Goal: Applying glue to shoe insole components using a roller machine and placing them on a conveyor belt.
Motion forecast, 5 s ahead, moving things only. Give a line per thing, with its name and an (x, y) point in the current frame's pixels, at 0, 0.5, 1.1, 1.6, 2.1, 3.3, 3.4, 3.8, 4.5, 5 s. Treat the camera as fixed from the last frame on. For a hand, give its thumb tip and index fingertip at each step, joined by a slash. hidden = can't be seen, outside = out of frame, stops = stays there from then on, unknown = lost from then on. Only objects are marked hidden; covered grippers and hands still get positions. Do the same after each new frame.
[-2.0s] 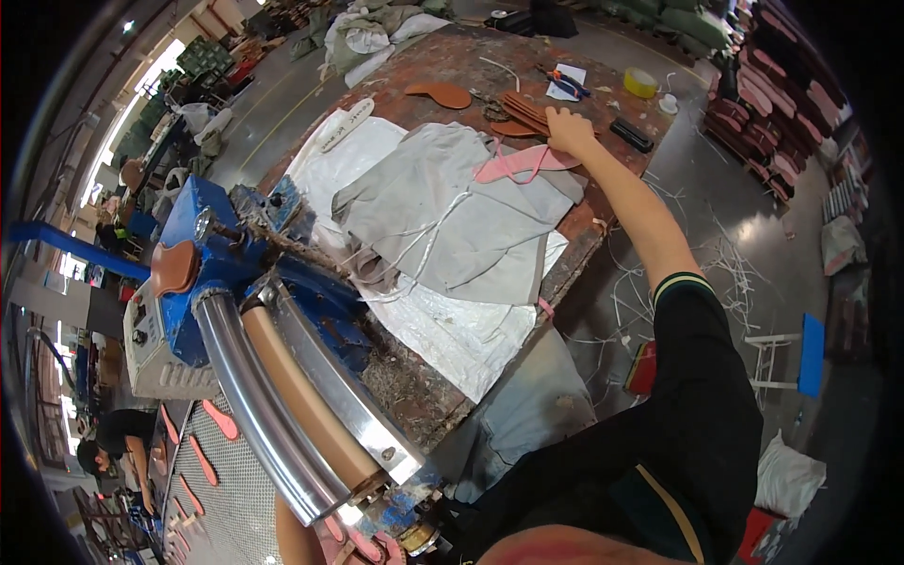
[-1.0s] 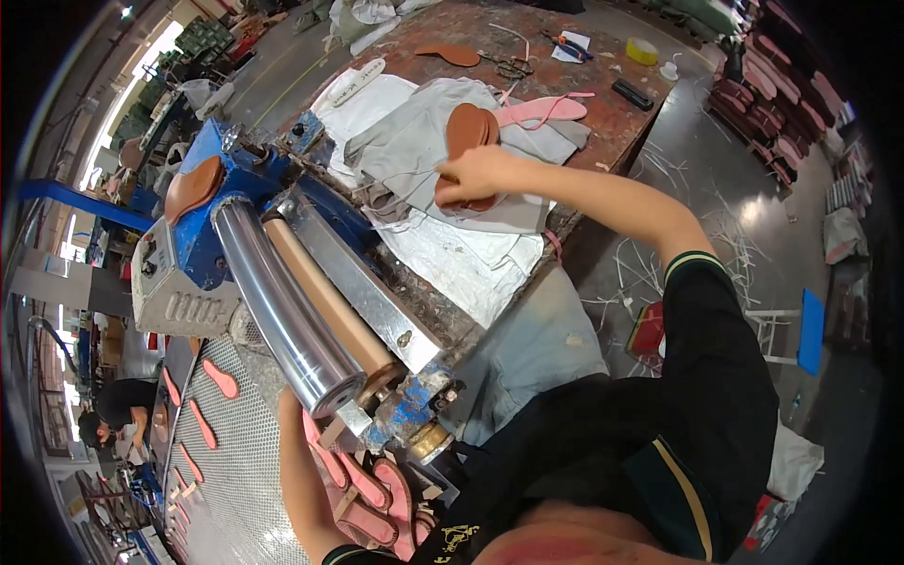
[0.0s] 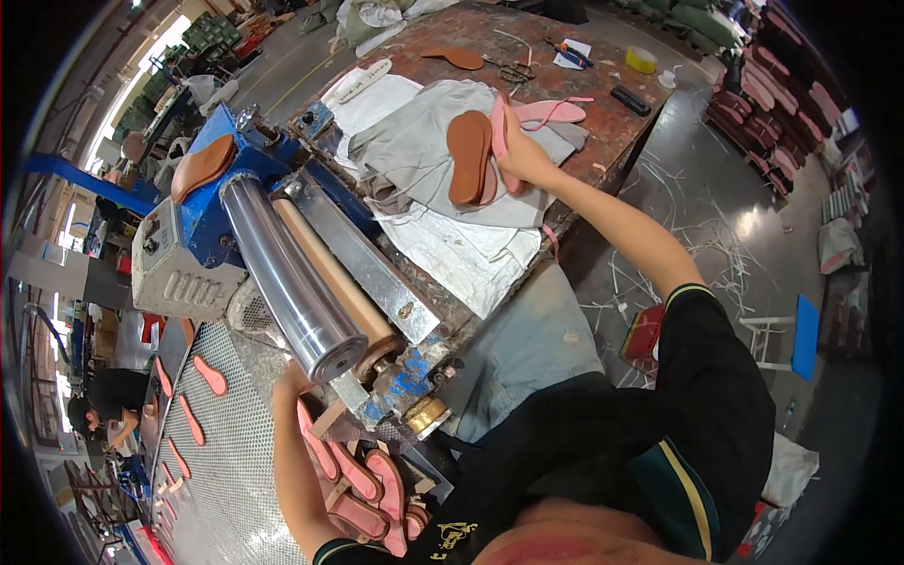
brown and pink insole: (501, 141) (499, 143) (491, 125) (395, 177) (323, 250) outside outside stops
brown and pink insole: hidden hidden hidden (532, 151) (532, 151) (532, 151) (532, 151) (513, 137) (369, 206) (281, 302)
left hand: (327, 383)/(311, 360) (323, 378)/(307, 356) (325, 377)/(312, 359) (248, 330)/(237, 294) (294, 346)/(244, 285) outside outside (230, 512)/(247, 523) (274, 362)/(249, 317) (295, 358)/(247, 299)
right hand: (504, 157)/(512, 108) (531, 169)/(536, 144) (531, 136)/(537, 111) (444, 168)/(423, 135) (513, 244)/(508, 236) (535, 300)/(534, 300) (543, 279)/(540, 272) (531, 159)/(536, 122) (427, 189)/(389, 156) (522, 294)/(525, 298)

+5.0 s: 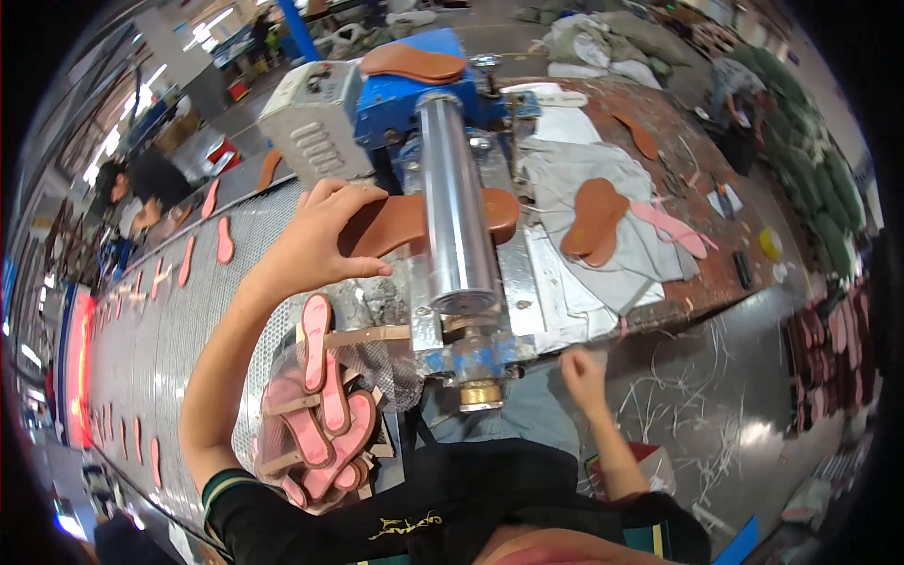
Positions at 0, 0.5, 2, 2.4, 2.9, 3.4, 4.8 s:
brown and pink insole: (421, 220) (227, 313) (187, 439) stops
brown and pink insole: (412, 62) (412, 62) (412, 62) (529, 90) (501, 200) (368, 231) (228, 253)
left hand: (386, 272)/(382, 195) (252, 333)/(248, 306) (322, 367)/(320, 362) (315, 378)/(315, 368) (394, 260)/(399, 186) (326, 292)/(339, 223) (264, 270)/(263, 274)
right hand: (567, 356)/(567, 362) (541, 386)/(549, 387) (432, 79)/(449, 54) (620, 84)/(603, 71) (603, 206)/(589, 183) (541, 392)/(536, 394) (544, 405)/(549, 399)

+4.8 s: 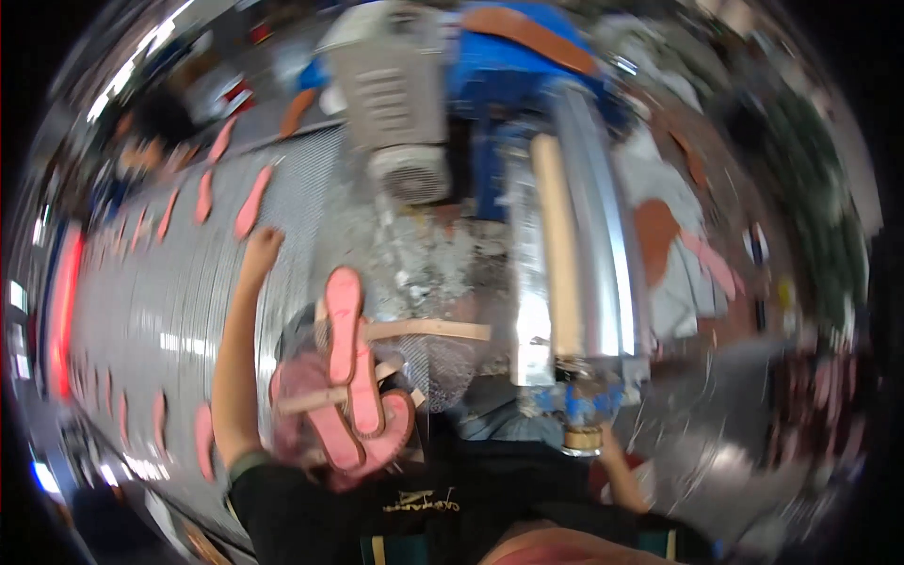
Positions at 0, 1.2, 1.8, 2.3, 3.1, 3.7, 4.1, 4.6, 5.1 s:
brown and pink insole: (653, 237) (683, 245) (616, 222) (345, 274) (240, 487) (232, 487) (256, 542) stops
left hand: (280, 232)/(277, 236) (365, 285)/(360, 281) (498, 275)/(519, 176) (325, 279)/(312, 214) (250, 488)/(256, 481) (256, 494)/(233, 482) (231, 467)/(213, 456) (347, 278)/(338, 294) (358, 288)/(351, 302)
right hand: (571, 412)/(575, 404) (750, 276)/(745, 271) (644, 332)/(639, 313) (568, 386)/(571, 384) (575, 387)/(577, 376) (575, 382)/(580, 387) (564, 387)/(570, 378) (583, 386)/(583, 392) (722, 169)/(718, 143)

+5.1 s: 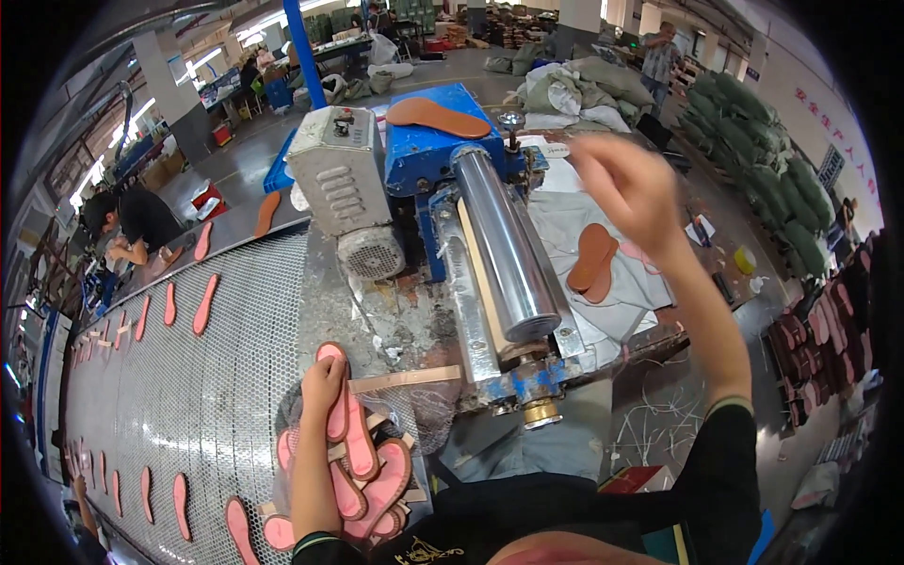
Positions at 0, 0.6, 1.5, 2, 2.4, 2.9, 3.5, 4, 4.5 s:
brown and pink insole: (438, 117) (432, 113) (548, 243) (410, 274) (256, 371) (239, 447) (229, 276) stops
brown and pink insole: (589, 256) (589, 256) (589, 256) (589, 256) (589, 256) (589, 256) (589, 256) (614, 257) (601, 257)
left hand: (342, 356)/(337, 371) (347, 364)/(339, 375) (391, 305)/(391, 255) (381, 328)/(391, 257) (235, 392)/(251, 379) (221, 463)/(237, 461) (265, 319)/(267, 333) (339, 365)/(331, 379) (335, 368)/(326, 382)
right hand: (594, 172)/(587, 153) (456, 137)/(457, 111) (602, 260)/(575, 231) (607, 394)/(598, 389) (578, 424)/(592, 433) (590, 411)/(593, 423) (583, 412)/(591, 427) (594, 298)/(596, 293) (582, 296)/(592, 279)

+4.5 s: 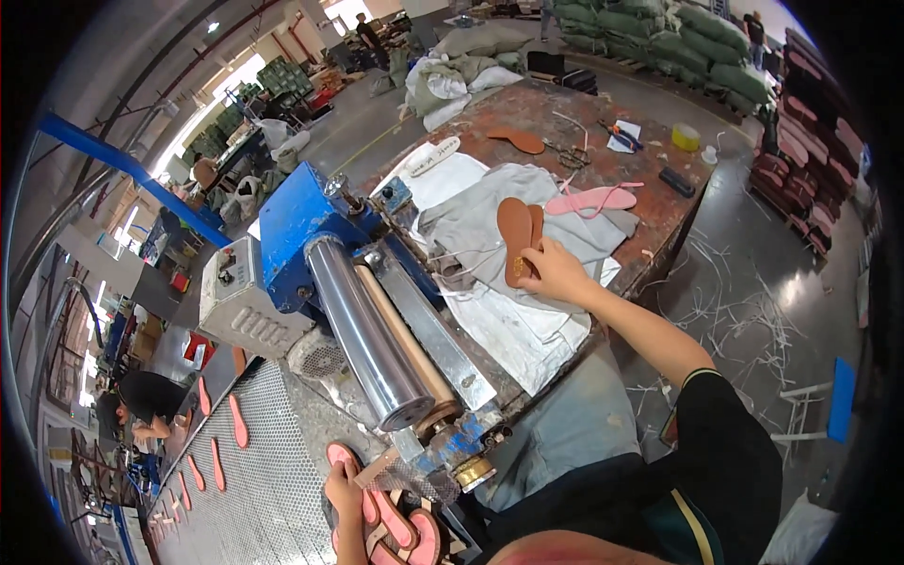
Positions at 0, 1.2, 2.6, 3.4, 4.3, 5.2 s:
brown and pink insole: (516, 240) (489, 230) outside outside stops
brown and pink insole: (535, 223) (535, 223) (535, 223) (535, 223) (530, 245) (417, 290)
left hand: (348, 460)/(348, 474) (318, 414)/(312, 398) outside (307, 491)/(314, 504) (353, 456)/(359, 468) (325, 390)/(308, 348)
right hand: (525, 283)/(527, 261) (551, 159)/(548, 166) (555, 411)/(565, 405) (554, 409)/(565, 404) (534, 242)/(518, 232) (462, 257)/(417, 238)

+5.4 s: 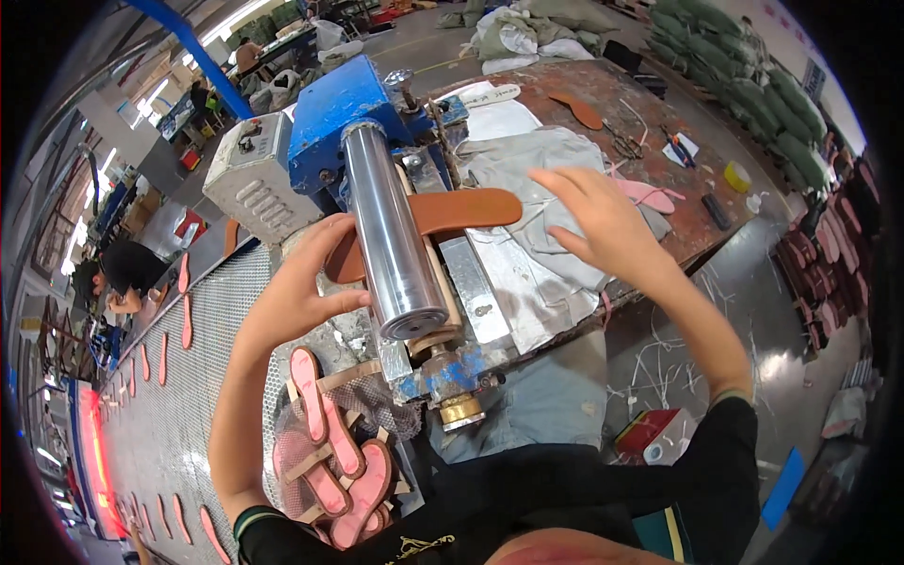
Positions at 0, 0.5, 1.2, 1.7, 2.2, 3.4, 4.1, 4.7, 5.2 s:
brown and pink insole: (213, 534) (213, 534) (213, 534) (213, 534) (218, 544) hidden outside hidden hidden
brown and pink insole: (431, 216) (305, 287) (237, 500) (242, 505) (240, 503) (218, 552) stops
brown and pink insole: (296, 534) (296, 534) (296, 534) (296, 534) (296, 534) (296, 542) (229, 553) (254, 469) (501, 487)
left hand: (366, 299)/(351, 222) (313, 334)/(300, 282) (249, 514)/(254, 509) (274, 531)/(252, 532) (261, 526)/(239, 506) (315, 559)/(289, 541) (234, 543)/(222, 531) (255, 460)/(260, 434) (468, 527)/(425, 506)
right hand: (559, 229)/(540, 183) (559, 381)/(564, 389) (563, 368)/(566, 376) (560, 367)/(566, 379) (563, 367)/(568, 378) (551, 367)/(556, 375) (551, 369)/(557, 378) (540, 425)/(548, 427) (531, 484)/(501, 437)

